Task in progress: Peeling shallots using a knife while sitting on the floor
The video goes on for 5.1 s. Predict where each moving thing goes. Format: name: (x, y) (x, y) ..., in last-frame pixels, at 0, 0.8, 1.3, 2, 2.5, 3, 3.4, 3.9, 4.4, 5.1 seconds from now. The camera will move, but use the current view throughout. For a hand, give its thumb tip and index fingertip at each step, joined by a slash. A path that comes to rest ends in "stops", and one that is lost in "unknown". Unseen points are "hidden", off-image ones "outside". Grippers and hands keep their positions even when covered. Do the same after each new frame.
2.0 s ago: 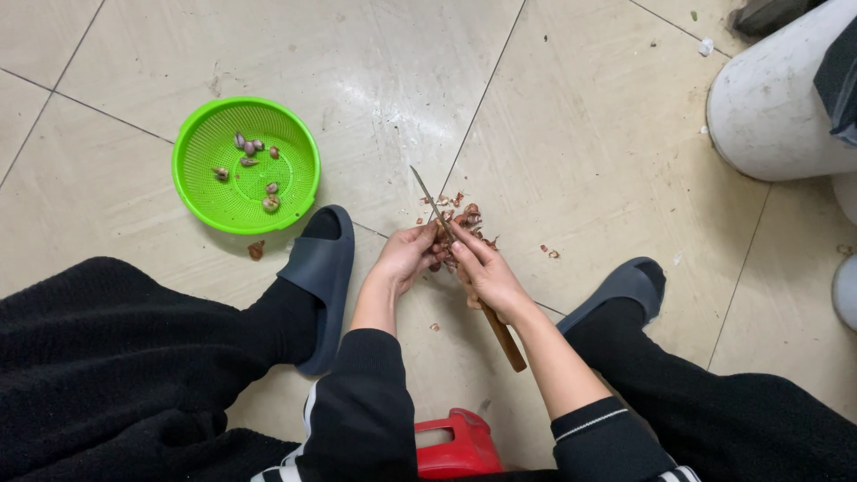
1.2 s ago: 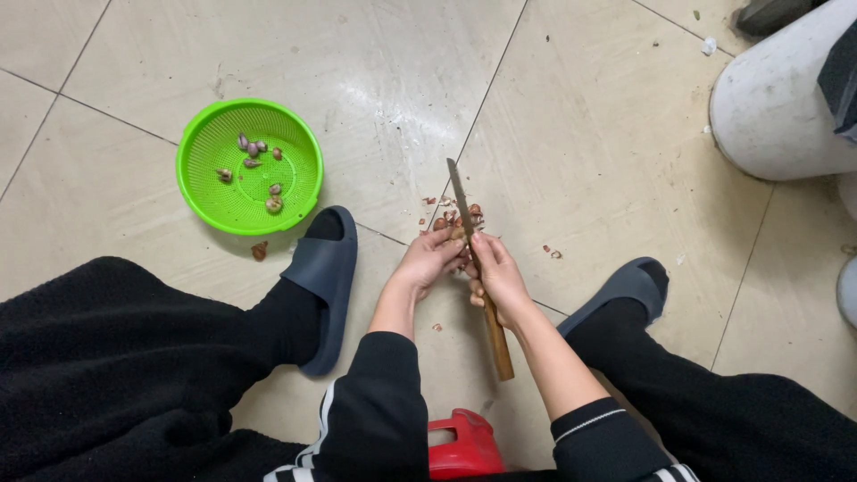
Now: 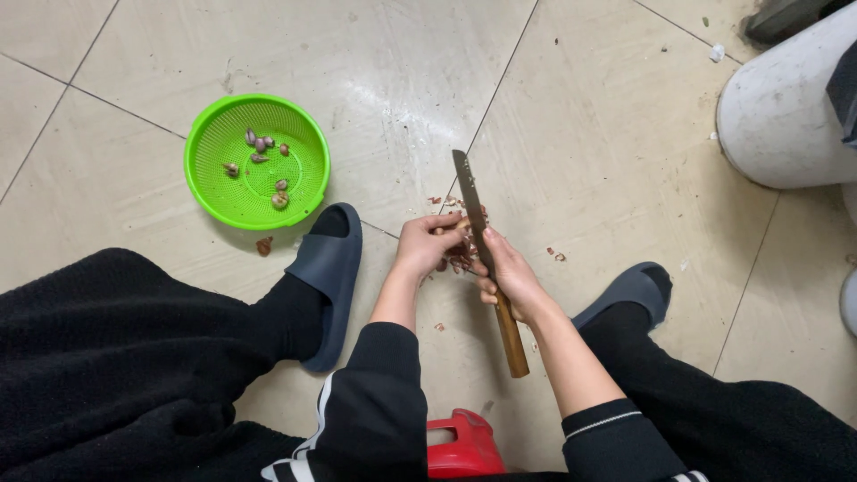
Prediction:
wooden-handled knife: (489, 264) (490, 264) (500, 264) (493, 241) (524, 343) (580, 396) (545, 311) (532, 277) (555, 271) (544, 275)
small pale shallot: (463, 228) (472, 237) (468, 226) (466, 196) (467, 224) (535, 316) (506, 266) (494, 238) (488, 234) (477, 227)
left hand: (470, 234)/(459, 215) (476, 247)/(465, 226) (462, 229)/(466, 217) (467, 202)/(460, 190) (467, 230)/(455, 208) (541, 335)/(533, 310) (507, 284)/(508, 265) (491, 238)/(505, 240) (486, 237)/(496, 229) (477, 239)/(482, 221)
right hand: (487, 226)/(477, 226) (486, 231)/(480, 234) (504, 223)/(486, 243) (503, 200)/(476, 226) (543, 274)/(485, 333) (603, 353)/(550, 356) (567, 281)/(523, 296) (555, 259)/(519, 320) (567, 243)/(542, 230) (555, 245)/(530, 232)

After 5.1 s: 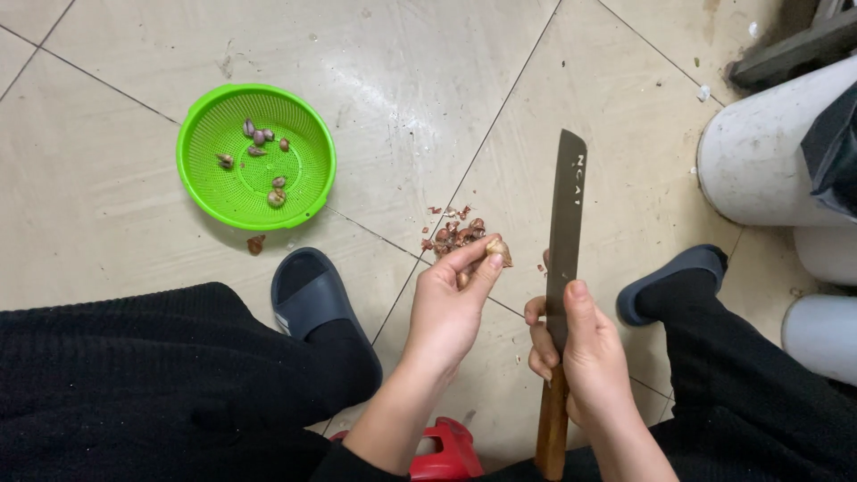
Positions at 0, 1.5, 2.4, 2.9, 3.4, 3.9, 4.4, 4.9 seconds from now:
wooden-handled knife: (560, 305) (539, 317) (551, 322) (534, 316) (541, 319) (538, 320) (533, 320) (526, 325)
small pale shallot: (495, 249) (507, 264) (503, 264) (503, 260) (501, 263) (501, 264) (494, 256) (493, 259)
left hand: (497, 264)/(498, 241) (506, 278)/(505, 261) (498, 274)/(501, 259) (499, 272)/(503, 255) (495, 271)/(502, 256) (496, 271)/(500, 258) (490, 261)/(494, 251) (495, 268)/(489, 261)
right hand: (580, 279)/(543, 257) (551, 283)/(512, 288) (566, 275)/(536, 314) (546, 286)/(510, 270) (563, 273)/(519, 310) (559, 273)/(522, 308) (554, 279)/(515, 312) (538, 288)/(507, 314)

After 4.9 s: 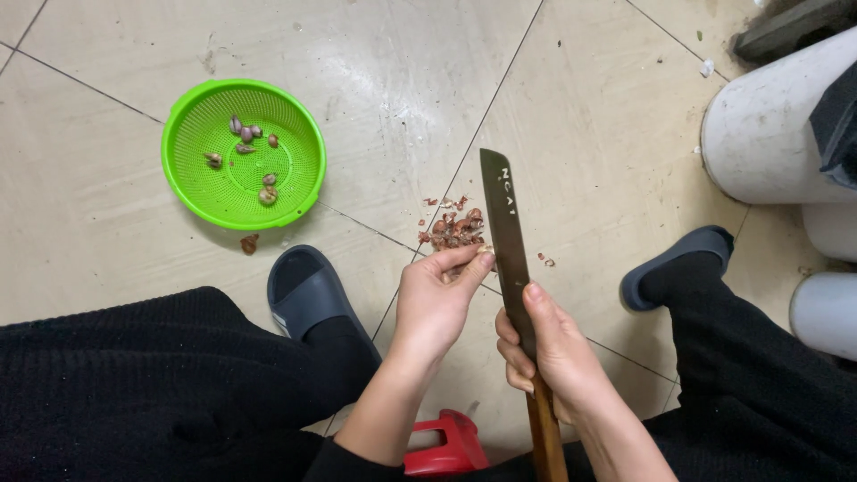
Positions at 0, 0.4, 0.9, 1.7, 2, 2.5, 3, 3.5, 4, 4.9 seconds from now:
wooden-handled knife: (522, 319) (528, 318) (529, 311) (532, 312) (531, 312) (531, 314) (528, 311) (537, 311) (531, 311) (546, 314)
left hand: (488, 263)/(483, 255) (490, 265)/(492, 253) (491, 262)/(497, 239) (487, 256)/(491, 239) (498, 264)/(498, 251) (496, 267)/(500, 250) (498, 268)/(496, 247) (496, 264)/(500, 250) (497, 272)/(503, 255) (489, 256)/(493, 240)
right hand: (533, 281)/(503, 308) (544, 272)/(515, 307) (544, 278)/(514, 323) (555, 271)/(514, 325) (551, 271)/(514, 320) (547, 273)/(516, 311) (540, 279)/(504, 283) (551, 271)/(522, 304) (542, 275)/(505, 277) (563, 264)/(532, 295)

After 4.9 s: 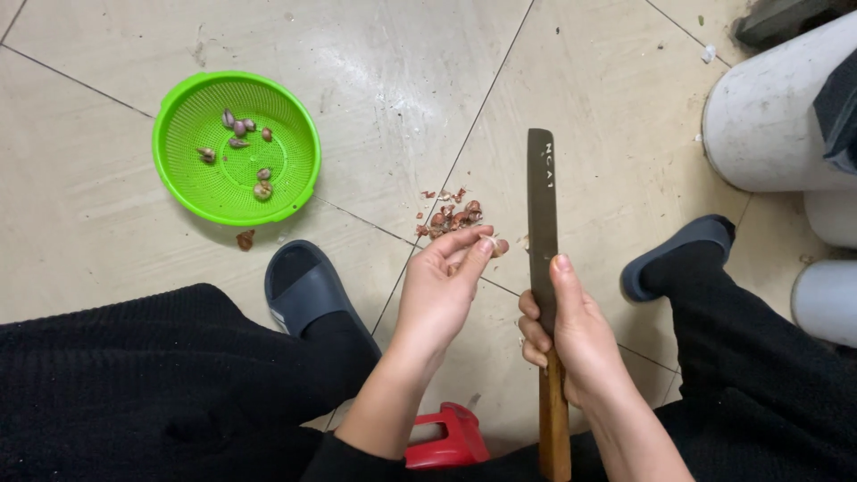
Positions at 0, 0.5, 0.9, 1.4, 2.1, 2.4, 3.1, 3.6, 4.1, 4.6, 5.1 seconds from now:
wooden-handled knife: (546, 305) (525, 297) (529, 299) (537, 300) (535, 308) (534, 298) (537, 299) (518, 298) (529, 301) (519, 303) (535, 311)
small pale shallot: (490, 244) (494, 241) (497, 245) (489, 248) (493, 246) (494, 243) (490, 241) (487, 241) (481, 239) (479, 242) (436, 227)
left hand: (488, 247)/(492, 231) (495, 249)/(489, 236) (494, 252)/(490, 240) (484, 248)/(491, 236) (487, 246)/(494, 232) (486, 247)/(495, 231) (491, 253)/(495, 232) (493, 248)/(494, 233) (483, 253)/(488, 232) (475, 257)/(479, 239) (439, 227)/(443, 219)
right hand: (564, 254)/(532, 286) (536, 276)/(503, 257) (543, 267)/(519, 308) (555, 261)/(526, 297) (550, 259)/(522, 285) (550, 263)/(521, 302) (552, 256)/(524, 279) (516, 280)/(514, 233) (542, 263)/(514, 290) (523, 265)/(493, 251) (548, 253)/(513, 262)

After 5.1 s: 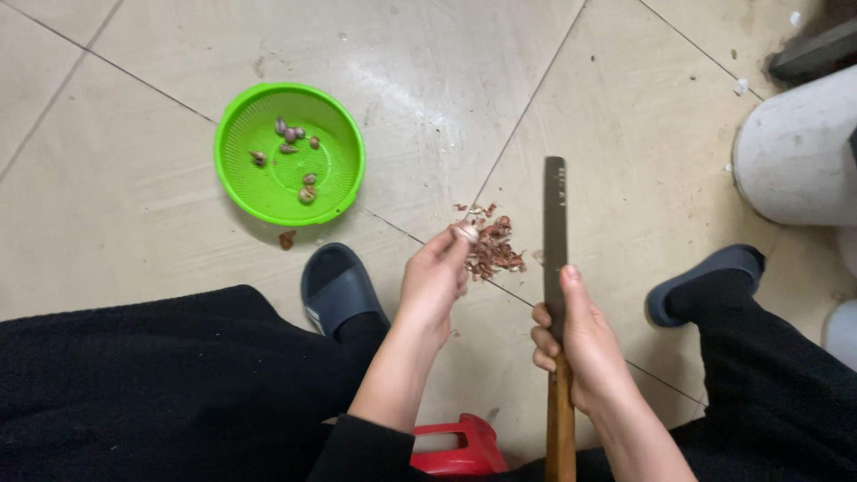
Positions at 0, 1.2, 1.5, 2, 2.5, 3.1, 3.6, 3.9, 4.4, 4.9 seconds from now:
wooden-handled knife: (557, 321) (563, 310) (540, 319) (538, 314) (541, 311) (543, 308) (566, 307) (538, 308) (541, 307) (548, 315)
small pale shallot: (467, 233) (285, 182) stops
small pale shallot: hidden (522, 263) (512, 260) (520, 257) (511, 255) (515, 249) (509, 248) (513, 250) (515, 249) (521, 252)
left hand: (468, 234)/(471, 229) (516, 260)/(514, 250) (509, 269)/(518, 248) (517, 263)/(522, 250) (512, 257)/(515, 250) (522, 259)/(523, 251) (509, 261)/(517, 242) (511, 260)/(519, 240) (514, 259)/(520, 245) (519, 265)/(521, 249)
right hand: (573, 265)/(536, 274) (577, 279)/(542, 266) (533, 304)/(528, 256) (532, 301)/(530, 255) (531, 309)/(542, 248) (538, 293)/(527, 256) (579, 263)/(551, 281) (536, 290)/(535, 247) (540, 290)/(526, 252) (550, 277)/(526, 255)

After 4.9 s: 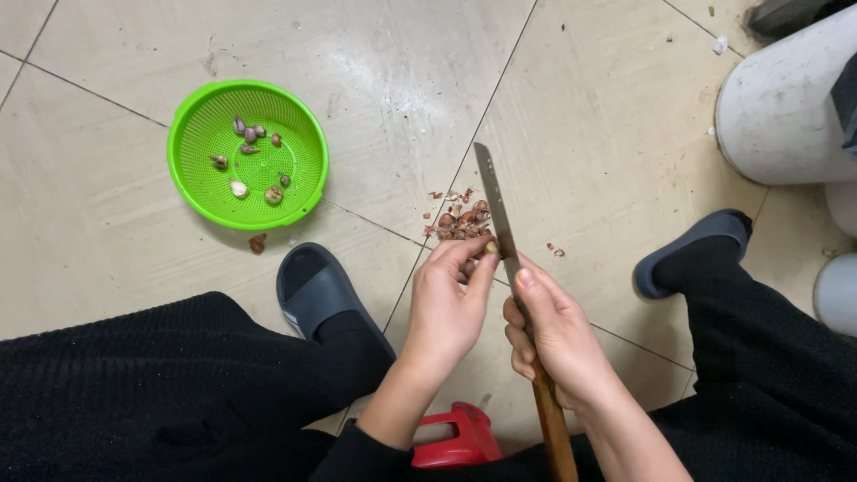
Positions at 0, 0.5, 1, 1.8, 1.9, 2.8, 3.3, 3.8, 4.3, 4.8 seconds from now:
wooden-handled knife: (524, 312) (539, 320) (512, 299) (518, 299) (510, 299) (539, 293) (515, 295) (536, 295) (525, 297) (523, 301)
left hand: (489, 262)/(492, 244) (488, 259)/(490, 231) (489, 251)/(494, 235) (485, 249)/(483, 231) (485, 252)/(486, 230) (488, 250)/(479, 231) (496, 253)/(487, 239) (493, 248)/(494, 235) (486, 248)/(481, 226) (483, 244)/(484, 222)
right hand: (523, 273)/(499, 249) (558, 253)/(523, 272) (504, 283)/(510, 236) (513, 287)/(513, 236) (501, 291)/(505, 239) (556, 250)/(510, 285) (514, 279)/(506, 240) (552, 253)/(524, 277) (531, 263)/(510, 238) (533, 264)/(502, 246)

